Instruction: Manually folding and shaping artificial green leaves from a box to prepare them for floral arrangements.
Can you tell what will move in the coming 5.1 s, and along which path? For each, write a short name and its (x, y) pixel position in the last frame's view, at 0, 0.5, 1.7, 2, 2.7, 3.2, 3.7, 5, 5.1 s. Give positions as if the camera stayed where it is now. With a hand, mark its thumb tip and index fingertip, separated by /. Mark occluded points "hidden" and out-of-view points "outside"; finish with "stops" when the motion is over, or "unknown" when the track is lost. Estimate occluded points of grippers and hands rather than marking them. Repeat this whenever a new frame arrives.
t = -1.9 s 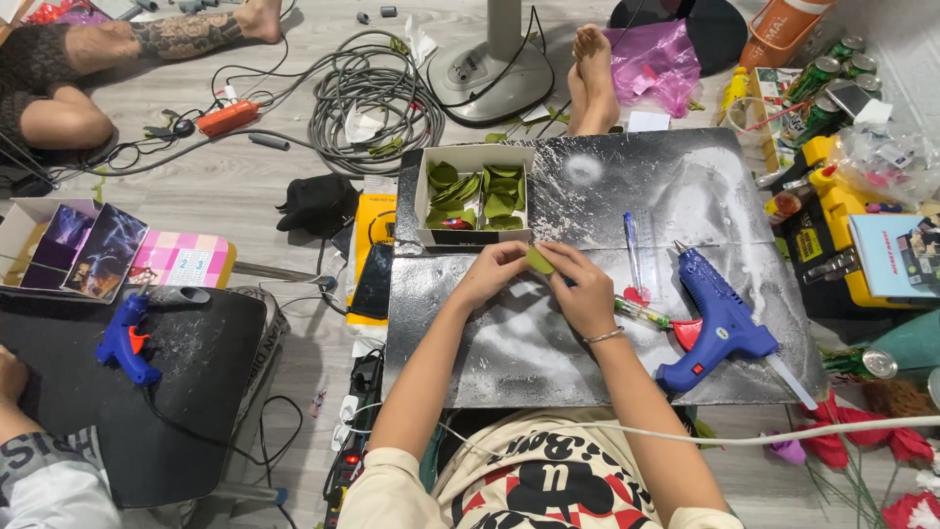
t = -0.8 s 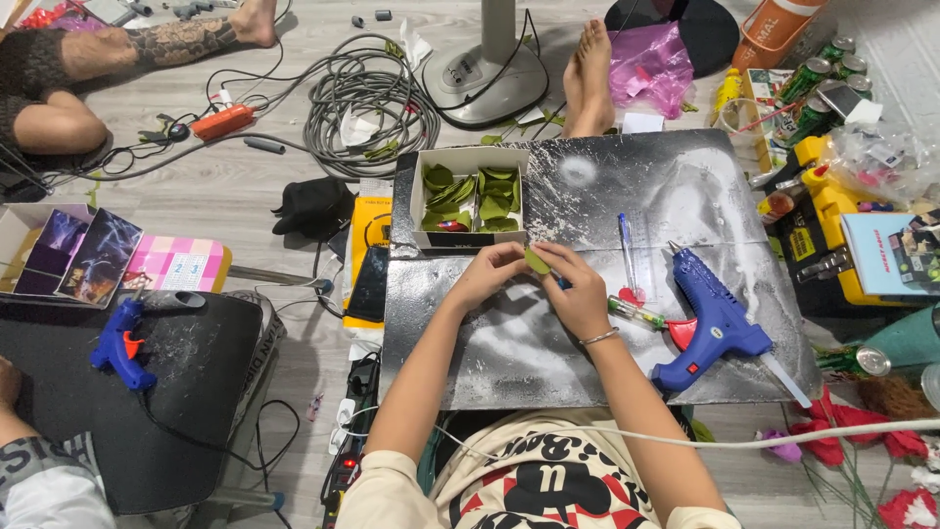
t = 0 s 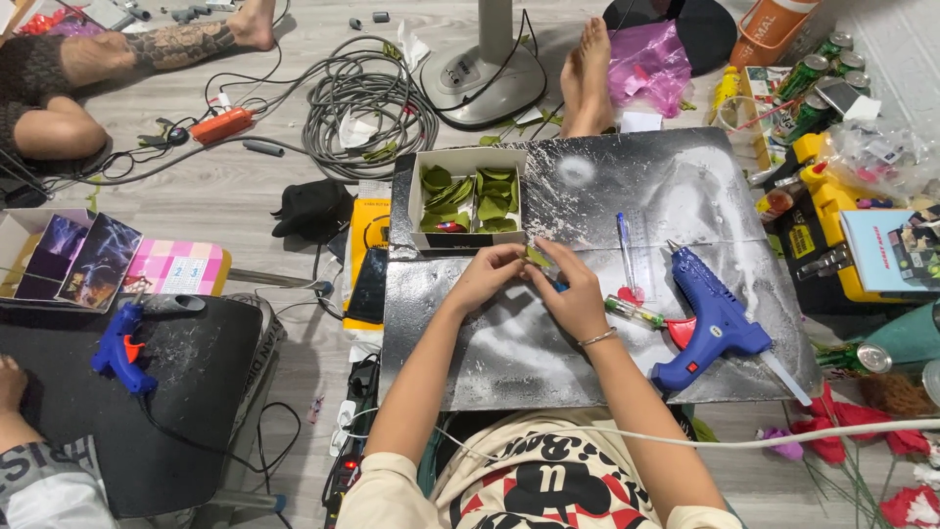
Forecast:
small blue lighter: (560, 285) hidden hidden hidden (562, 282) (564, 284) (579, 282) stops
right hand: (528, 269)/(533, 240) (542, 260)/(538, 247) (542, 271)/(531, 252) (543, 262)/(540, 247) (543, 270)/(530, 251) (529, 270)/(541, 231) (550, 255)/(552, 241) stops

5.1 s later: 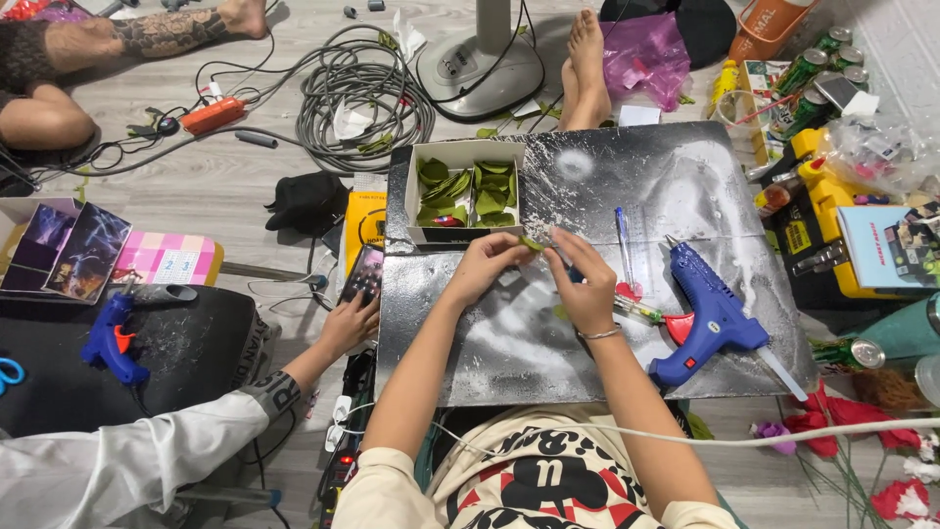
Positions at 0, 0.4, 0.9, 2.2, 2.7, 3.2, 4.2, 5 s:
green artificial leaf: (532, 244) (535, 257) (534, 247) (535, 248) (532, 248) (503, 223) hidden hidden
left hand: (529, 250)/(528, 244) (531, 257)/(535, 251) (532, 252)/(530, 248) (531, 252)/(533, 249) (527, 251)/(528, 245) (502, 228)/(505, 226) (440, 188)/(432, 187) (434, 195)/(437, 190)
right hand: (543, 253)/(548, 236) (532, 269)/(526, 247) (532, 260)/(538, 232) (543, 258)/(537, 237) (538, 265)/(531, 240) (568, 245)/(569, 228) (549, 252)/(548, 237) (548, 254)/(547, 237)

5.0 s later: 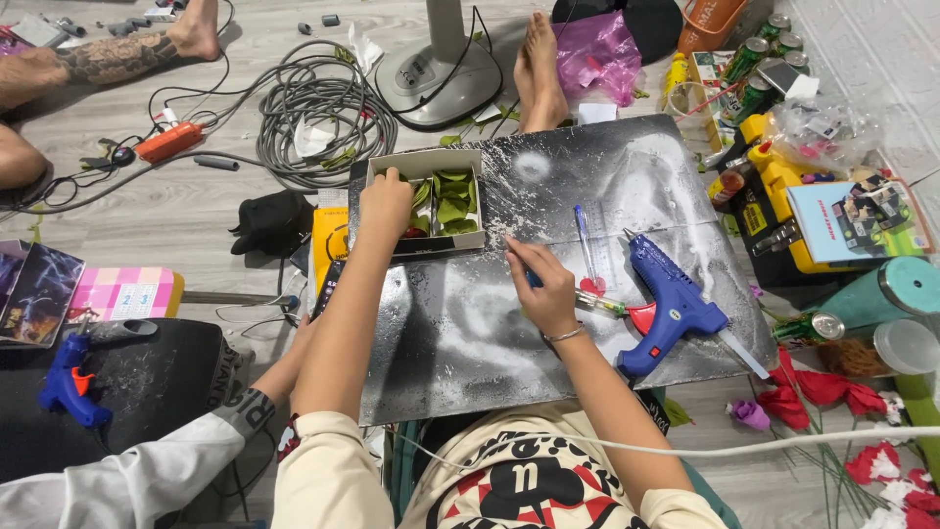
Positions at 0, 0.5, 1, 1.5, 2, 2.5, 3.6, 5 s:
green artificial leaf: hidden (433, 210) (492, 246) stops
left hand: (398, 206)/(400, 201) (453, 223)/(444, 217) (499, 259)/(496, 243) (503, 258)/(509, 251) (505, 254)/(510, 250) (501, 255)/(508, 251) (501, 258)/(505, 254) (500, 262)/(502, 246)

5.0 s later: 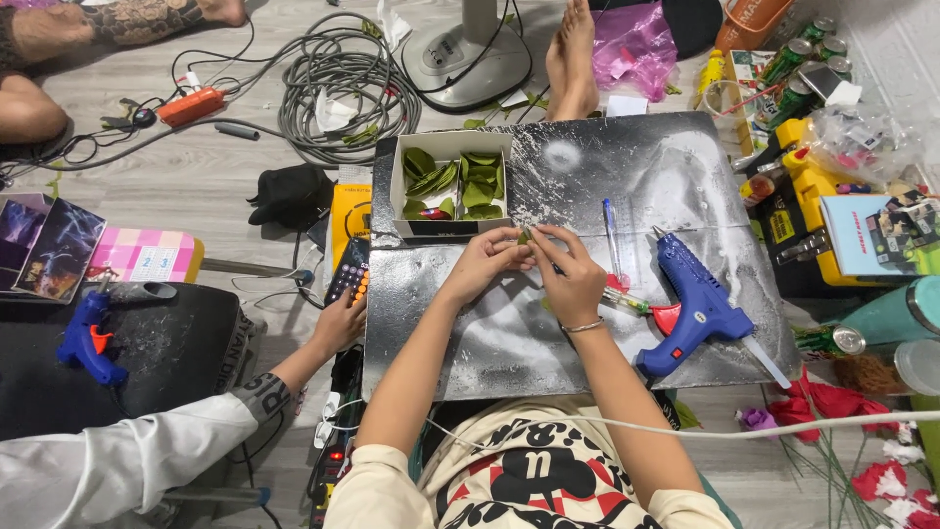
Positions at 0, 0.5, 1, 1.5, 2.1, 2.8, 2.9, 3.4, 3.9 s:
green artificial leaf: (524, 235) (526, 244) (532, 253) (533, 250) (528, 233) stops
right hand: (533, 244)/(531, 231) (517, 255)/(521, 228) (523, 254)/(518, 238) (527, 250)/(524, 235) (461, 322)/(448, 311) (519, 246)/(518, 224) (523, 244)/(519, 225) (524, 246)/(520, 231) (521, 245)/(519, 236)

